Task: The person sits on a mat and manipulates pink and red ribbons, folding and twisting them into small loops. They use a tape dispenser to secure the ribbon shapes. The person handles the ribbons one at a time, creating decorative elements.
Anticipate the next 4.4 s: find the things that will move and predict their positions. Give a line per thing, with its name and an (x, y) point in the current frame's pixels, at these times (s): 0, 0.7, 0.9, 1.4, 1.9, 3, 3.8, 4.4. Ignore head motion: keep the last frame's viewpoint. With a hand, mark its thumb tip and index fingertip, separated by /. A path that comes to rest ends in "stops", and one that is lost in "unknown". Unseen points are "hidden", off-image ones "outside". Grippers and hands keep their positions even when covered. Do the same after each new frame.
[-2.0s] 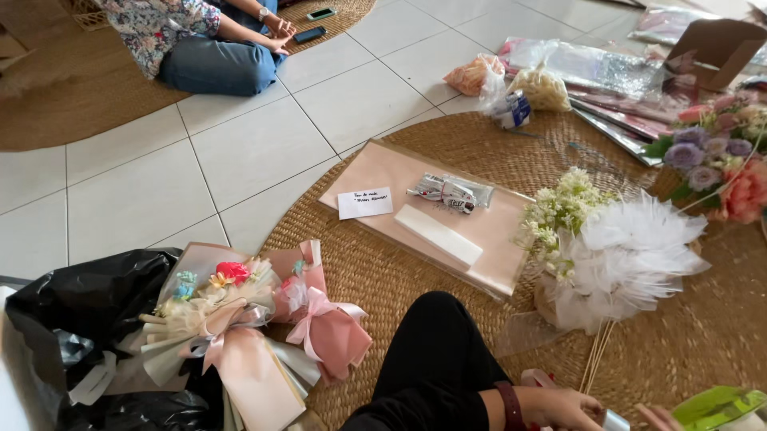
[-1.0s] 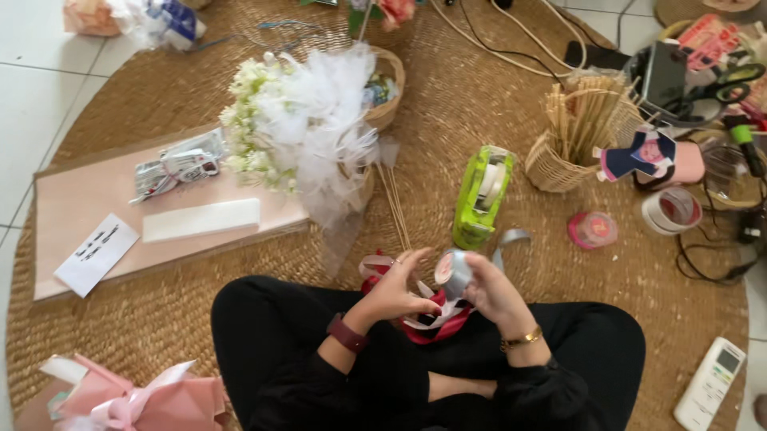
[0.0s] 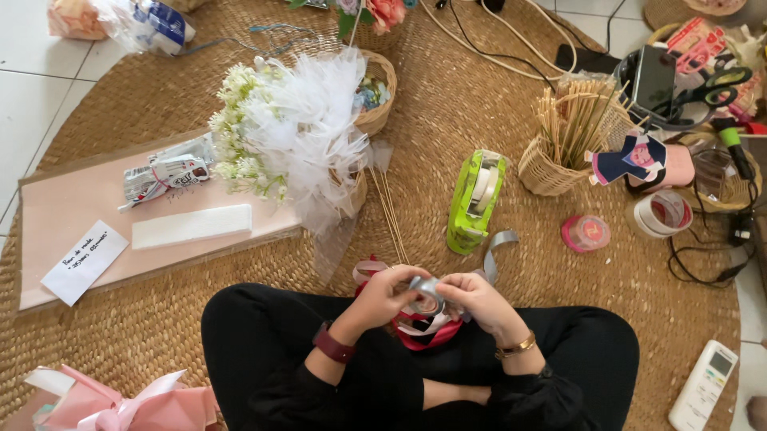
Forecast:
silver-blue ribbon roll: (424, 293) (429, 284) (432, 303) (431, 307) (424, 311) (425, 303) (431, 298) (421, 299)
left hand: (419, 296)/(432, 277) (429, 283)/(434, 262) (428, 299)/(442, 294) (421, 304)/(412, 306) (428, 316)/(432, 306) (427, 313)/(413, 310) (430, 302)/(421, 299) (428, 306)/(420, 301)
right hand: (439, 288)/(434, 294) (446, 283)/(441, 291) (433, 308)/(431, 310) (441, 312)/(435, 315) (434, 316)/(426, 317) (431, 313)/(429, 316) (443, 306)/(436, 300) (434, 309)/(426, 300)

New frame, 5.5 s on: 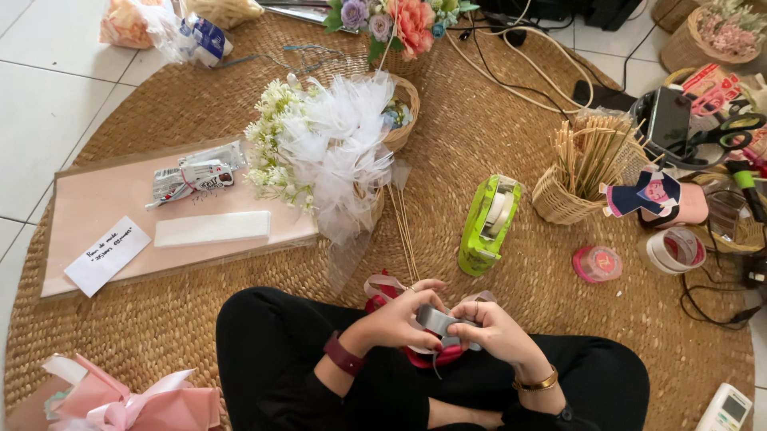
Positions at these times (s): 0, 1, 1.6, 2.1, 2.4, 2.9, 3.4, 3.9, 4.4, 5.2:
silver-blue ribbon roll: (436, 323) (450, 310) (455, 303) (443, 304) (446, 300) (440, 295) (431, 305) (433, 309) (434, 304) (436, 296)
left hand: (440, 348)/(443, 317) (447, 315)/(462, 301) (437, 308)/(455, 294) (443, 316)/(462, 295) (440, 298)/(444, 271) (430, 290)/(438, 271) (439, 305)/(442, 276) (431, 287)/(438, 292) (431, 292)/(436, 287) (439, 308)/(438, 290)
right hand: (448, 329)/(446, 328) (462, 316)/(455, 311) (455, 311)/(449, 301) (450, 321)/(447, 316) (457, 310)/(450, 299) (461, 295)/(450, 289) (444, 316)/(436, 313) (441, 316)/(435, 318) (438, 318)/(434, 313) (444, 312)/(439, 309)

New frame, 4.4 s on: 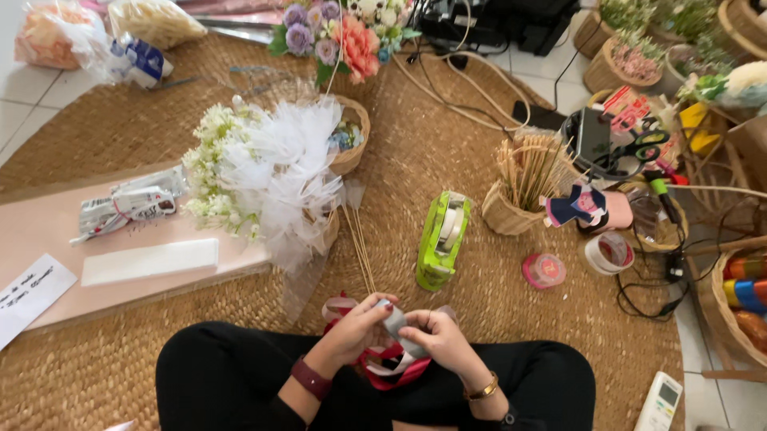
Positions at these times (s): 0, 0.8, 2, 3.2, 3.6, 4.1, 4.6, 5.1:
left hand: (390, 307)/(395, 302) (398, 324)/(397, 305) (392, 313)/(399, 290) (384, 302)/(389, 283) (380, 305)/(388, 289) (394, 319)/(399, 299) (389, 313)/(394, 293) (389, 311)/(398, 291)
right hand: (398, 333)/(394, 329) (404, 327)/(398, 324) (402, 324)/(402, 293) (426, 314)/(420, 302) (407, 318)/(406, 306) (398, 322)/(401, 312) (396, 321)/(406, 295) (404, 333)/(412, 314)

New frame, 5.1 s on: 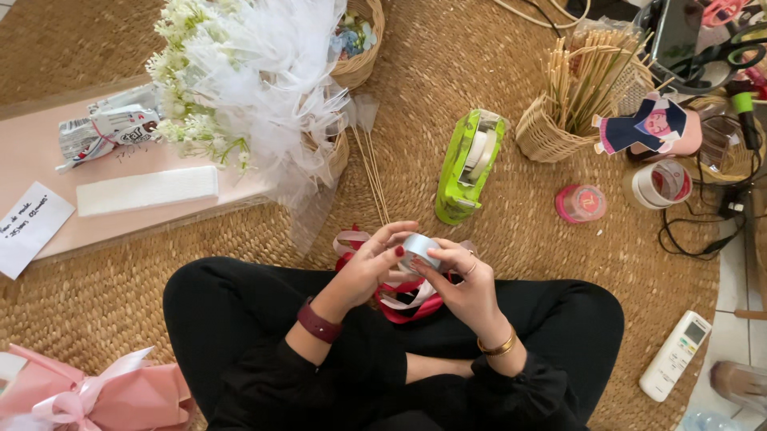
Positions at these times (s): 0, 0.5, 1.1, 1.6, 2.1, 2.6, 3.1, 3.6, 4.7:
silver-blue ribbon roll: (418, 253) (405, 256) (400, 240) (395, 234) (392, 234) (394, 236) (394, 231) (400, 239) (404, 252)
left hand: (404, 248)/(414, 225) (413, 259)/(414, 242) (406, 249)/(400, 214) (405, 251)/(393, 204) (406, 254)/(395, 206) (407, 257)/(398, 210) (400, 246)/(391, 203) (407, 261)/(406, 208) (406, 272)/(411, 224)
right hand: (420, 271)/(430, 251) (407, 275)/(412, 266) (429, 248)/(442, 220) (477, 182)/(477, 188) (464, 210)/(468, 209) (467, 205)/(467, 212) (433, 214)/(433, 209) (433, 245)/(422, 236) (419, 264)/(408, 222)

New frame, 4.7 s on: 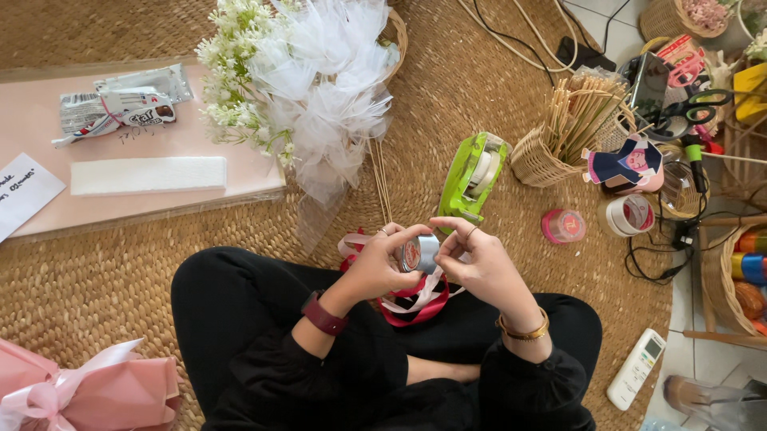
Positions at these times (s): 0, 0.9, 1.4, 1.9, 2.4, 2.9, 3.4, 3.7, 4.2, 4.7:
silver-blue ribbon roll: (421, 254) (424, 254) (421, 253) (426, 256) (427, 259) (430, 258) (432, 256) (432, 256) (513, 225) (570, 225)
left hand: (420, 274)/(426, 229) (424, 278)/(429, 228) (426, 278)/(429, 228) (426, 282)/(430, 232) (424, 282)/(432, 237) (423, 283)/(439, 246) (424, 278)/(437, 242) (424, 281)/(435, 239) (418, 275)/(428, 224) (402, 258)/(411, 236)
right hand: (438, 265)/(430, 226) (431, 262)/(435, 219) (444, 257)/(447, 248) (428, 259)/(438, 248) (426, 268)/(421, 258) (427, 275)/(422, 261) (432, 267)/(420, 260) (427, 270)/(426, 268) (517, 224)/(526, 218) (576, 223)/(581, 228)

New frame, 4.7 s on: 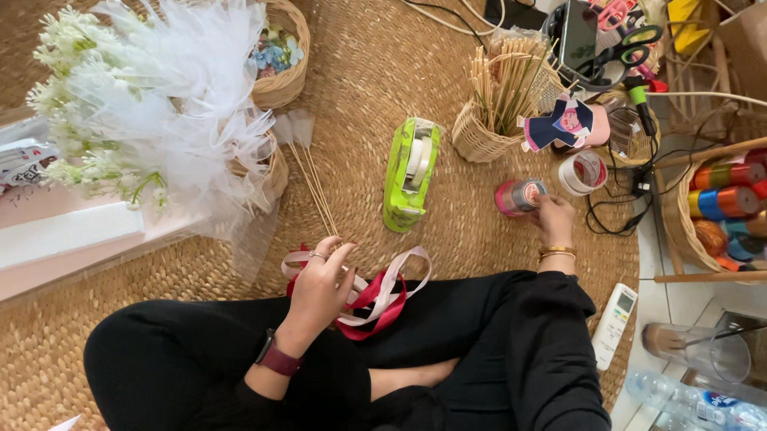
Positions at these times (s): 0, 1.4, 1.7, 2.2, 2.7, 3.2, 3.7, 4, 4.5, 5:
pale pink ribbon: (379, 295) (369, 279) (381, 302) outside outside outside outside outside outside outside
red ribbon: (376, 321) (464, 265) (440, 312) outside stops
left hand: (351, 271)/(355, 247) (304, 258)/(304, 237) (354, 323)/(348, 318) outside outside outside outside outside outside outside
right hand: (535, 192)/(541, 196) (563, 235)/(566, 230) (431, 315)/(450, 262) outside outside (434, 402)/(429, 374) outside outside outside outside

